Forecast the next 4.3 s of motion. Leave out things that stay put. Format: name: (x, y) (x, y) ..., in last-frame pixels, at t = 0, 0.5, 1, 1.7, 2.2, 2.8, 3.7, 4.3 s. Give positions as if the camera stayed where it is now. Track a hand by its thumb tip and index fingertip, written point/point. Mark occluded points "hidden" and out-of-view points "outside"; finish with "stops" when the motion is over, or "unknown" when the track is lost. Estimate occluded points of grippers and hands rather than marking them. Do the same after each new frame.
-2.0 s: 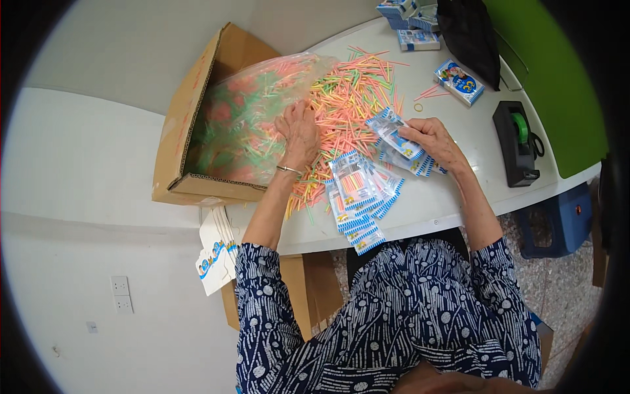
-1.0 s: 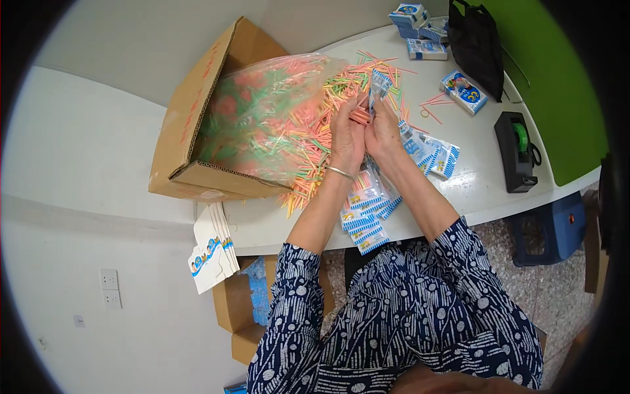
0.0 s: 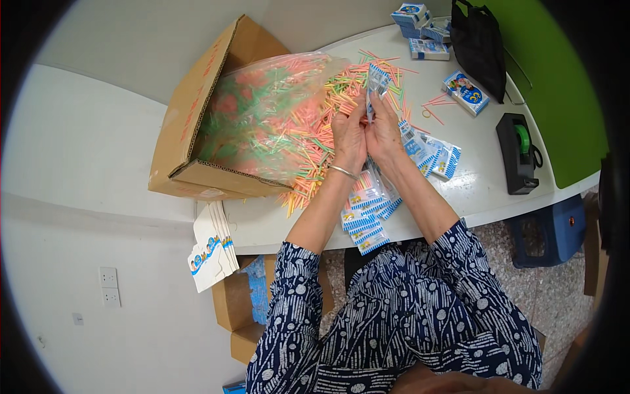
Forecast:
blue and clear candy packet: (376, 87) (373, 106) (388, 144) (389, 146) (385, 143) (385, 138) (363, 175) (365, 180)
bunch of colorful candy sticks: (360, 118) (329, 107) (339, 99) (356, 116) (389, 148) (388, 144) (364, 182) (367, 183)
left hand: (361, 101)/(366, 99) (313, 92)/(326, 89) (336, 81)/(353, 84) (361, 105)/(375, 108) (377, 124)/(378, 114) (388, 126)/(383, 107) (361, 173)/(347, 155) (330, 215)/(320, 206)
right hand: (374, 93)/(365, 89) (381, 101)/(375, 102) (391, 141)/(387, 149) (392, 142)/(386, 145) (393, 138)/(385, 141) (388, 150)/(389, 152) (371, 182)/(382, 159) (369, 184)/(380, 154)

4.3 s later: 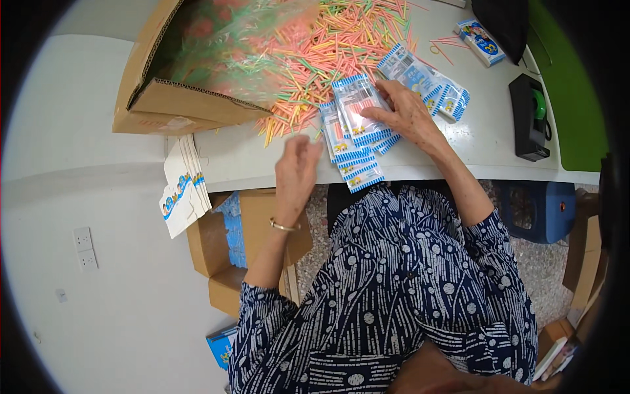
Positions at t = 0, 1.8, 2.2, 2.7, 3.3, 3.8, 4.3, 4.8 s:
bunch of colorful candy sticks: (362, 112) (368, 116) (376, 113) hidden hidden hidden hidden hidden
stack of filled blue candy packets: (352, 140) (359, 137) (333, 119) (361, 119) (366, 128) (371, 130) (369, 117) (371, 121)
left hand: (317, 145)/(305, 134) (357, 138)/(354, 118) (336, 122)/(323, 97) (374, 126)/(340, 102) (374, 134)/(335, 113) (389, 144)/(340, 115) (388, 141)/(325, 89) (384, 152)/(330, 95)
right hand: (365, 112)/(379, 83) (376, 116)/(379, 95) (380, 113)/(382, 96) (381, 113)/(377, 99) (380, 111)/(389, 97) (371, 132)/(377, 104) (371, 141)/(381, 72) (377, 161)/(377, 88)

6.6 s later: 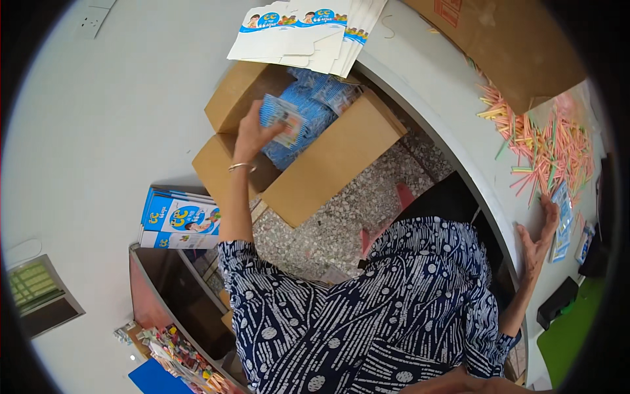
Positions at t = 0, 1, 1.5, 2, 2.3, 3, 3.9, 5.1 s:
stack of filled blue candy packets: (282, 120) (345, 100) (352, 101) hidden hidden hidden hidden hidden
blue and clear candy packet: (561, 209) (561, 209) (561, 209) (561, 209) (561, 209) (556, 202) (557, 215) (544, 213)
left hand: (284, 125)/(269, 104) (351, 109)/(344, 87) (355, 106)/(347, 98) (354, 104)/(346, 87) (332, 95)/(320, 84) (547, 191)/(551, 177) (564, 211)/(565, 207) (540, 125)/(550, 130)
right hand: (522, 226)/(553, 199) (522, 227)/(554, 200) (518, 226)/(551, 197) (518, 225)/(548, 198) (555, 222)/(577, 218) (565, 206)/(570, 207) (560, 226)/(564, 222) (553, 226)/(549, 232)

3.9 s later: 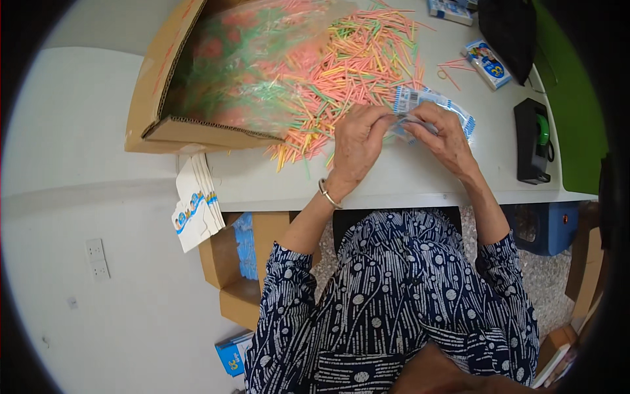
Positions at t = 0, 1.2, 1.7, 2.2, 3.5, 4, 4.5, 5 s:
blue and clear candy packet: (403, 124) (401, 136) (397, 124) (391, 67) (373, 80) (379, 103) (381, 108) (380, 100)
bunch of pink candy sticks: hidden hidden (301, 79) (337, 67) (311, 55) (344, 64) (349, 74) (380, 102)
left hand: (390, 120)/(388, 115) (309, 112)/(317, 100) (310, 103)/(313, 96) (340, 55)/(359, 56) (299, 34)/(322, 36) (344, 41)/(368, 54) (347, 56)/(368, 63) (353, 66)/(354, 55)
right hand: (409, 129)/(412, 118) (412, 134)/(423, 138) (409, 124)/(417, 132) (390, 67)/(377, 61) (380, 85)/(377, 91) (385, 108)/(378, 110) (387, 114)/(374, 108) (386, 99)/(374, 98)

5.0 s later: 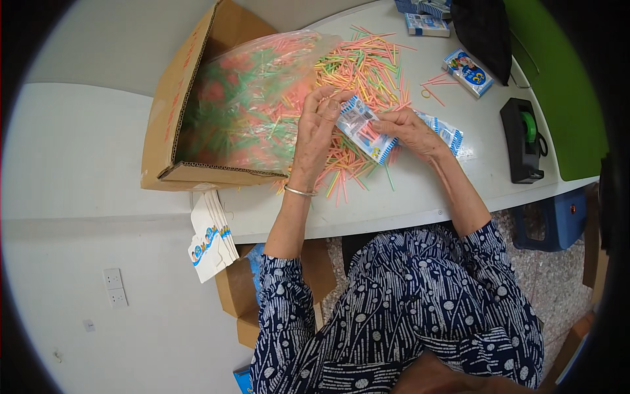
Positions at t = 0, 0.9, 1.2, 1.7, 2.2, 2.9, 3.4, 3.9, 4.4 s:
blue and clear candy packet: (366, 129) (367, 130) (347, 103) (341, 107) (341, 107) (341, 107) (347, 109) (408, 164) (430, 178)
bunch of pink candy sticks: (366, 131) (370, 136) (350, 106) (348, 107) (345, 108) (345, 108) (349, 109) (412, 166) (431, 178)
blue and clear candy packet: (433, 128) (433, 128) (412, 130) (400, 112) (394, 142) (388, 145) (412, 119) (429, 107) (416, 117)
left hand: (336, 102)/(339, 90) (368, 117)/(361, 99) (344, 91)/(335, 79) (371, 109)/(362, 97) (390, 146)/(389, 140) (373, 130)/(369, 129) (321, 95)/(310, 99) (385, 152)/(383, 154) (376, 181)/(370, 147)
right hand: (373, 126)/(363, 127) (369, 138)/(368, 140) (403, 120)/(411, 101) (419, 116)/(418, 105) (403, 146)/(407, 133) (396, 141)/(406, 145) (421, 118)/(421, 127) (439, 107)/(437, 115) (425, 117)/(425, 127)

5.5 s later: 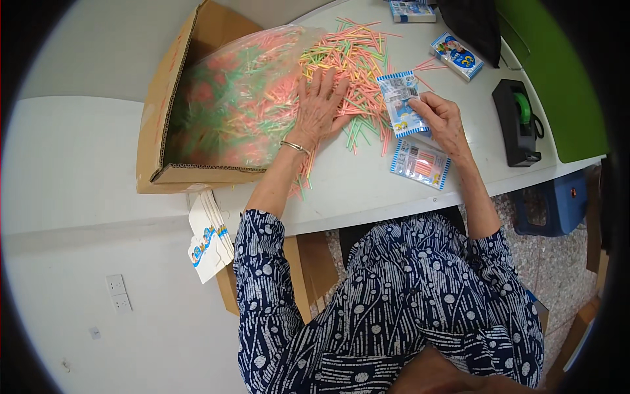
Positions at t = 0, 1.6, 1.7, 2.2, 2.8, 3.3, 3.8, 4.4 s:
blue and clear candy packet: (403, 103) (352, 73) (353, 72) (368, 112) (370, 118) (363, 113) stops
bunch of pink and green candy sticks: hidden (322, 87) (315, 87) (304, 75) (327, 91) (358, 109) (364, 114) (367, 121)
left hand: (350, 114)/(344, 78) (326, 71)/(334, 76) (306, 69)/(322, 72) (284, 58)/(314, 58) (321, 76)/(352, 86) (316, 77)/(330, 74) (341, 87)/(343, 78) (362, 100)/(355, 85)
right hand: (413, 102)/(410, 109) (357, 70)/(349, 67) (364, 71)/(357, 71) (374, 109)/(383, 122) (374, 114)/(382, 128) (371, 108)/(368, 114) (372, 103)/(365, 104) (370, 120)/(371, 124)

